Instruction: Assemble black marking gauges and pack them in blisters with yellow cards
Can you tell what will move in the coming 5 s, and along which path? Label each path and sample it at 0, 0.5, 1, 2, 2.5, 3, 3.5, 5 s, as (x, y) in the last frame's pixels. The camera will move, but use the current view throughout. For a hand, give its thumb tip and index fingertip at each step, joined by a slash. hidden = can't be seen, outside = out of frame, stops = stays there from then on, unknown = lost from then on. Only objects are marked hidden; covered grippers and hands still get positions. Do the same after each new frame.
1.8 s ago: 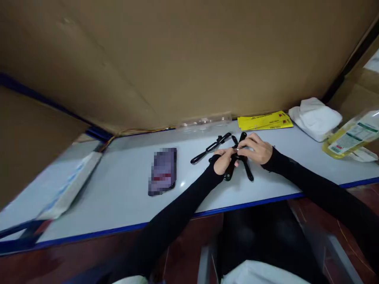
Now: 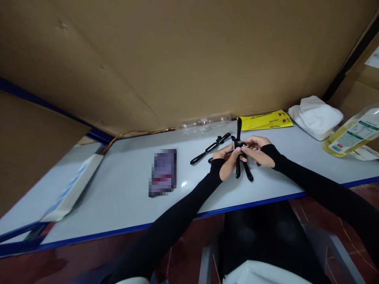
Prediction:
black slotted gauge handle: (238, 148) (222, 137) (215, 143) (208, 153) stops
black slotted gauge handle: (246, 166) (246, 166) (246, 166) (240, 149) (239, 153) stops
small black clamp block: (239, 146) (261, 141) (260, 143) hidden hidden hidden hidden hidden
small black clamp block: hidden (240, 155) (240, 155) (240, 145) (239, 150) stops
left hand: (244, 147)/(245, 146) (218, 140)/(221, 138) (208, 142)/(210, 141) (236, 142)/(241, 150) (243, 147)/(243, 153) (239, 142)/(238, 152) (240, 144)/(239, 153) (240, 144)/(241, 152)
right hand: (239, 150)/(242, 145) (258, 145)/(259, 142) (259, 142)/(259, 135) (242, 149)/(243, 152) (240, 153)/(239, 152) (242, 154)/(239, 151) stops

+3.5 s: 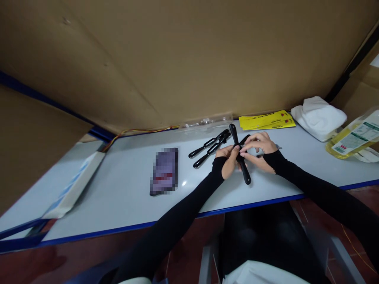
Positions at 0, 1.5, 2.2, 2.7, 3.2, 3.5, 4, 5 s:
left hand: (243, 143)/(241, 153) (243, 143)/(243, 152) (243, 142)/(242, 154) (245, 144)/(245, 152) (246, 144)/(245, 150) (245, 147)/(248, 147) (243, 141)/(242, 153) (243, 141)/(241, 153)
right hand: (245, 154)/(240, 151) (245, 152)/(242, 152) (240, 164)/(247, 156) (241, 165)/(242, 154) (246, 155)/(241, 150) (242, 155)/(244, 139) (243, 151)/(240, 150) (247, 154)/(243, 144)

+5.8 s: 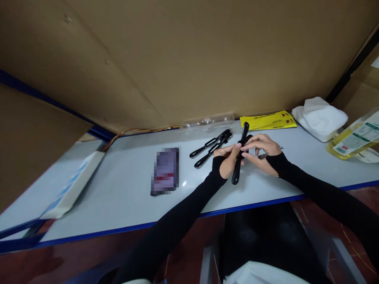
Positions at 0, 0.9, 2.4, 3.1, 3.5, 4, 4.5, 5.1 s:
black slotted gauge handle: hidden hidden (233, 154) (236, 152) (236, 145) (229, 145) (218, 143) (221, 148)
small black clamp block: (243, 150) (245, 146) (244, 148) (245, 145) (246, 146) (257, 146) (261, 147) (276, 147)
left hand: (245, 142)/(246, 151) (245, 142)/(246, 150) (243, 143)/(244, 150) (244, 143)/(245, 148) (243, 144)/(245, 143) (237, 141)/(239, 145) (218, 141)/(219, 144) (235, 151)/(231, 145)
right hand: (246, 154)/(242, 150) (244, 153)/(243, 143) (251, 147)/(246, 146) (242, 152)/(247, 141) (244, 152)/(247, 144) (256, 148)/(258, 145) (264, 147)/(263, 148) (278, 139)/(279, 137)

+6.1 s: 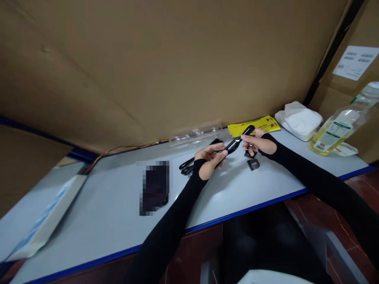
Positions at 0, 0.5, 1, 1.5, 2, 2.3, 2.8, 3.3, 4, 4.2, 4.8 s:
black slotted gauge handle: (233, 146) (232, 151) (237, 149) (227, 157) (233, 163) (232, 160) (222, 158) (224, 163) (244, 160) (239, 159) (233, 158)
square metal plate: (253, 164) (253, 164) (253, 164) (253, 164) (250, 167) (248, 164) (235, 153) (231, 157) (234, 160) (236, 160) (237, 157)
right hand: (239, 136)/(244, 137) (242, 131)/(250, 133) (241, 135)/(247, 137) (250, 167)/(258, 158) (253, 173)/(249, 162) (249, 168)/(252, 168) (230, 157)/(243, 156) (227, 161)/(239, 168) (233, 161)/(231, 161) (234, 157)/(229, 157) (236, 154)/(232, 156)

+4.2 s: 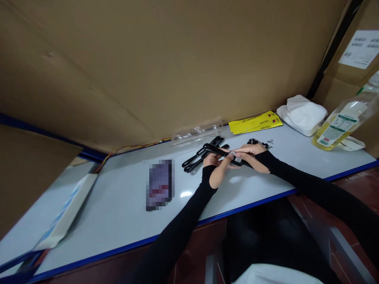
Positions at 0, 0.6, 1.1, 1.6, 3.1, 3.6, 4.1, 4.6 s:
square metal plate: (236, 157) (236, 155) (232, 156) (224, 151) (231, 155) stops
small black clamp block: (265, 145) (265, 145) (265, 145) (265, 145) (265, 148) (266, 147) (265, 148) (256, 143)
left hand: (237, 153)/(230, 153) (236, 152)/(230, 151) (234, 151)/(229, 151) (224, 147)/(220, 147) (231, 151)/(227, 150) stops
right hand: (234, 154)/(229, 155) (236, 151)/(233, 153) (237, 150)/(232, 149) (269, 138)/(266, 135) (263, 147)/(264, 147) (266, 140)/(268, 139) (263, 148)/(266, 145) (252, 140)/(258, 138)

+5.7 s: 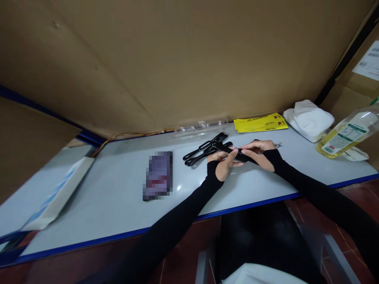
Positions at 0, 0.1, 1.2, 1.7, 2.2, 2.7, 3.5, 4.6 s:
black slotted gauge handle: (237, 154) (238, 154) (233, 153) (235, 153) (240, 152) (236, 144) (236, 149) (235, 150)
left hand: (240, 148)/(238, 151) (241, 149)/(238, 153) (236, 148)/(231, 150) (236, 148)/(232, 149) (240, 146)/(236, 147) (237, 139)/(234, 142) (239, 144)/(235, 146) (242, 147)/(236, 148)
right hand: (241, 152)/(240, 150) (241, 151)/(240, 150) (280, 149)/(277, 144) (276, 140)/(277, 140) (242, 138)/(244, 140) (244, 134)/(245, 135) (237, 145)/(239, 146) (238, 149)/(245, 150)

